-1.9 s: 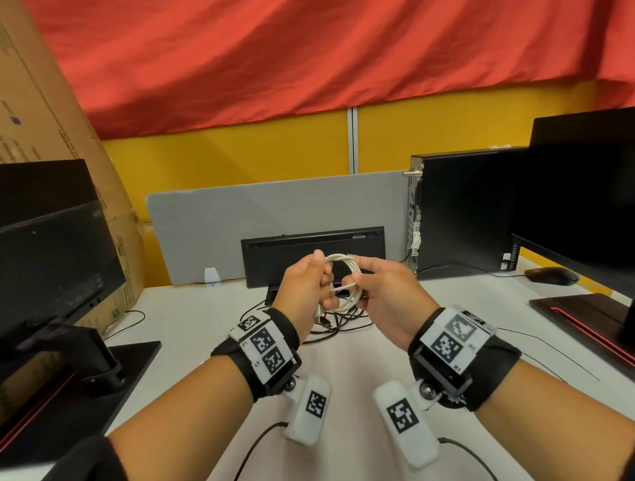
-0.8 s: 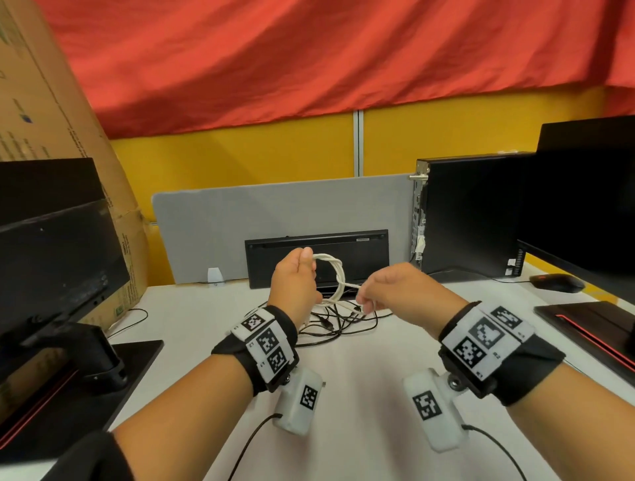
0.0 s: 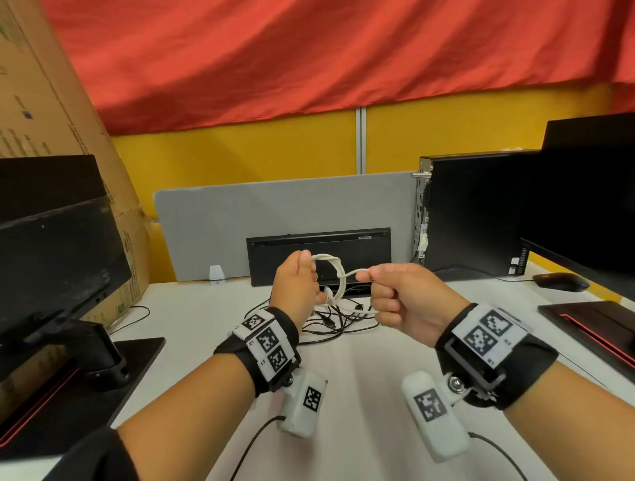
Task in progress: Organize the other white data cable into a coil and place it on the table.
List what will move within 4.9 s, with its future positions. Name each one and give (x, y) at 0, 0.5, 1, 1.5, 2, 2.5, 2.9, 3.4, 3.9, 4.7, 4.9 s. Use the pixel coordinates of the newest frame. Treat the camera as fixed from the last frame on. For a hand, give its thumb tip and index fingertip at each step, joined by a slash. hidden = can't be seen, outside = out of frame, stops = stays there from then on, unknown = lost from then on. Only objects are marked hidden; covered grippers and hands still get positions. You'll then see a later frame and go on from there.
white data cable: (332, 279) (330, 278) (335, 266) (337, 275) (339, 281) (330, 284) (331, 284) (333, 311) (342, 314) (346, 312) (351, 313)
left hand: (305, 254)/(315, 269) (297, 258)/(311, 270) (305, 258)/(321, 269) (309, 265)/(327, 275) (313, 268)/(327, 279) (312, 260)/(325, 277) (314, 254)/(329, 271) (333, 261)/(349, 294) (330, 258)/(349, 292) (341, 271)/(345, 301) (347, 267)/(349, 298)
right hand: (372, 272)/(358, 279) (361, 289)/(357, 307) (359, 279)/(350, 275) (348, 288)/(354, 267) (348, 290)/(341, 255) (335, 293)/(343, 309) (341, 294)/(338, 303) (331, 303)/(320, 300) (335, 274)/(333, 279) (349, 301)/(337, 280) (359, 293)/(351, 296)

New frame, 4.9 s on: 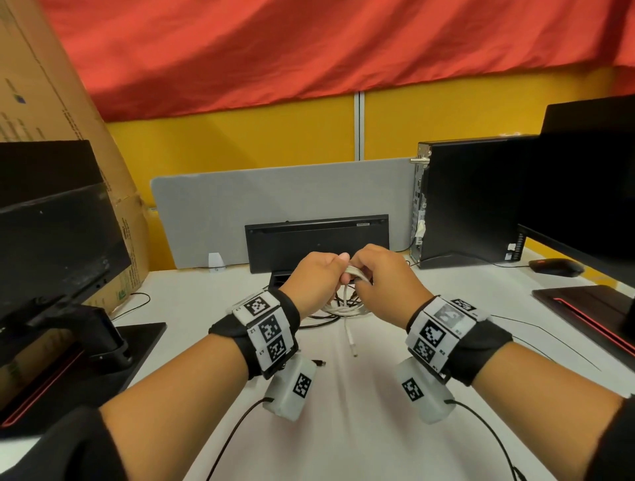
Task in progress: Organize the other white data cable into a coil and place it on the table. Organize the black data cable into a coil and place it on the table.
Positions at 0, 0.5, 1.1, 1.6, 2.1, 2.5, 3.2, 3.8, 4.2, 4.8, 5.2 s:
white data cable: (348, 296) (338, 296) (314, 284) (289, 287) (273, 291) (271, 295) (263, 359) (267, 373) stops
black data cable: (317, 321) (317, 321) (317, 321) (317, 321) (317, 321) (317, 321) (317, 321) (317, 321) (292, 308) (317, 278) (341, 273)
left hand: (345, 251)/(346, 281) (332, 255)/(341, 279) (298, 248)/(304, 272) (266, 252)/(277, 271) (255, 258)/(267, 277) (258, 283)/(268, 288) (257, 340)/(252, 342) (272, 342)/(267, 339) (295, 329)/(296, 317) (315, 231)/(318, 238) (375, 200)/(377, 205)
right hand: (356, 277)/(349, 279) (333, 279)/(325, 257) (332, 261)/(340, 277) (304, 277)/(298, 274) (279, 281)/(285, 255) (286, 283)/(287, 263) (283, 374)/(285, 361) (300, 359)/(306, 348) (317, 325)/(319, 326) (444, 191)/(430, 200) (456, 243)/(443, 246)

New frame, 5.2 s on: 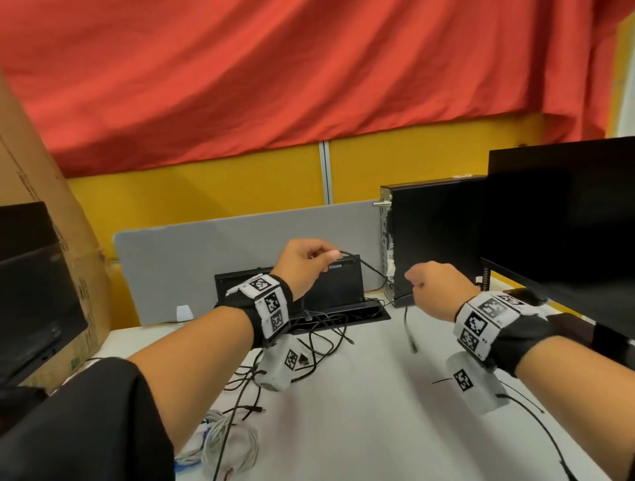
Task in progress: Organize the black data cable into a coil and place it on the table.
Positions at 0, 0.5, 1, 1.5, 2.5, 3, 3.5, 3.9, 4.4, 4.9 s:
black data cable: (303, 332) (290, 336) (271, 334) (303, 320) (312, 274) (310, 272) (302, 277) (316, 252) (311, 268) (321, 268)
left hand: (336, 250)/(339, 255) (334, 255)/(331, 269) (285, 262)/(281, 272) (341, 253)/(339, 264) (311, 266)/(308, 281) (307, 266)/(306, 283) (243, 285)/(241, 301) (225, 249)/(233, 260) (303, 254)/(307, 268) (286, 287)/(288, 299)
right hand: (419, 287)/(408, 291) (408, 244)/(407, 257) (471, 263)/(464, 271) (352, 267)/(348, 248) (388, 277)/(380, 259) (362, 259)/(359, 260) (434, 247)/(432, 253) (454, 252)/(449, 258) (326, 266)/(330, 246) (386, 232)/(382, 244)

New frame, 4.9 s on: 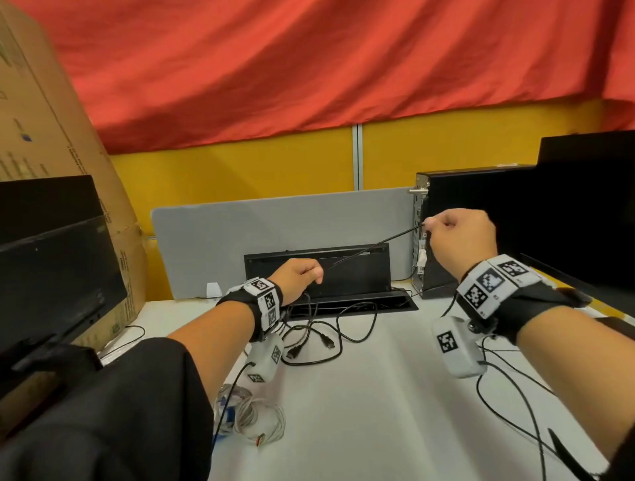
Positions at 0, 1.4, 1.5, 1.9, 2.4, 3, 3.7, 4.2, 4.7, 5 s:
black data cable: (367, 250) (356, 337) (350, 345) (345, 318) (362, 334) (323, 350) (333, 357) (314, 340) (340, 367) (333, 353)
left hand: (319, 269)/(321, 282) (291, 251)/(301, 238) (287, 261)/(294, 246) (337, 315)/(359, 308) (349, 312)/(377, 317) (321, 310)/(328, 290) (338, 344)/(365, 338) (312, 307)/(320, 294) (343, 342)/(369, 343) (338, 335)/(365, 329)
right hand: (428, 219)/(423, 231) (384, 362)/(394, 384) (373, 366)/(387, 391) (368, 293)/(380, 319) (367, 302)/(361, 327) (340, 375)/(350, 405) (356, 314)/(342, 321) (340, 394)/(347, 420) (346, 322)/(355, 329) (359, 317)/(341, 323)

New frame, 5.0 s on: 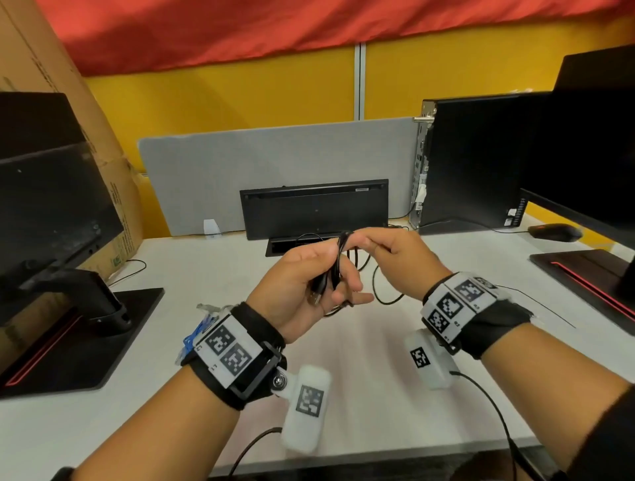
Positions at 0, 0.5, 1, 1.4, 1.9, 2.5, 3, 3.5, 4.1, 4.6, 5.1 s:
black data cable: (333, 270) (306, 251) (333, 268) (340, 266) (317, 249) (345, 270) (353, 276) (353, 277) (347, 279) (337, 278) (326, 270)
left hand: (339, 249)/(365, 246) (307, 224)/(302, 210) (337, 257)/(348, 259) (348, 248)/(374, 250) (309, 216)/(324, 212) (350, 256)/(354, 276) (352, 254)/(348, 272) (338, 249)/(354, 272) (336, 243)/(339, 269) (320, 247)/(322, 269) (310, 237)/(321, 258)
right hand: (358, 238)/(341, 244) (340, 297)/(354, 312) (355, 265)/(359, 273) (370, 229)/(358, 232) (349, 292)/(346, 293) (369, 237)/(364, 243) (361, 232)/(356, 198) (362, 253)/(342, 230) (343, 268)/(352, 251) (354, 249)/(337, 260) (371, 244)/(364, 257)

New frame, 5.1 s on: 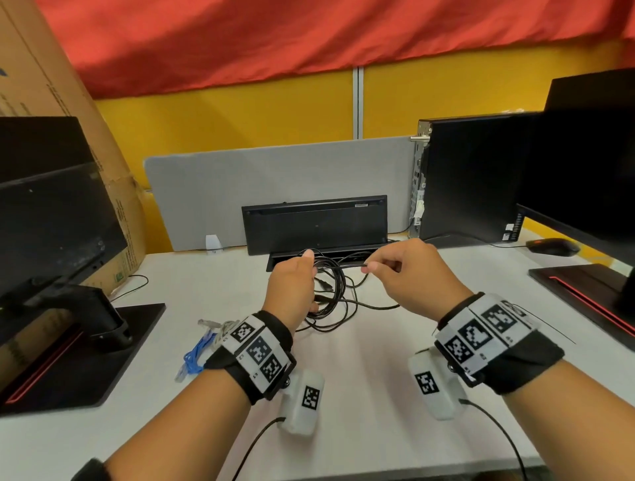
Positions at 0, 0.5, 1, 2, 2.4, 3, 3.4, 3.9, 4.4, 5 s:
black data cable: (325, 286) (325, 282) (339, 270) (338, 274) (325, 269) (330, 266) (323, 261) (349, 269) (343, 289) (348, 286)
left hand: (310, 254)/(320, 274) (305, 245)/(309, 268) (308, 240)/(322, 259) (312, 238)/(323, 261) (295, 234)/(309, 256) (300, 230)/(314, 254) (290, 235)/(306, 254) (328, 276)/(344, 257) (346, 251)/(348, 269) (341, 242)/(345, 265)
right hand: (369, 261)/(362, 273) (375, 256)/(364, 259) (349, 266)/(337, 274) (346, 293)/(351, 258) (355, 287)/(351, 264) (373, 262)/(359, 248) (348, 260)/(372, 287) (369, 251)/(371, 266) (371, 247)/(367, 253) (368, 250)/(366, 239)

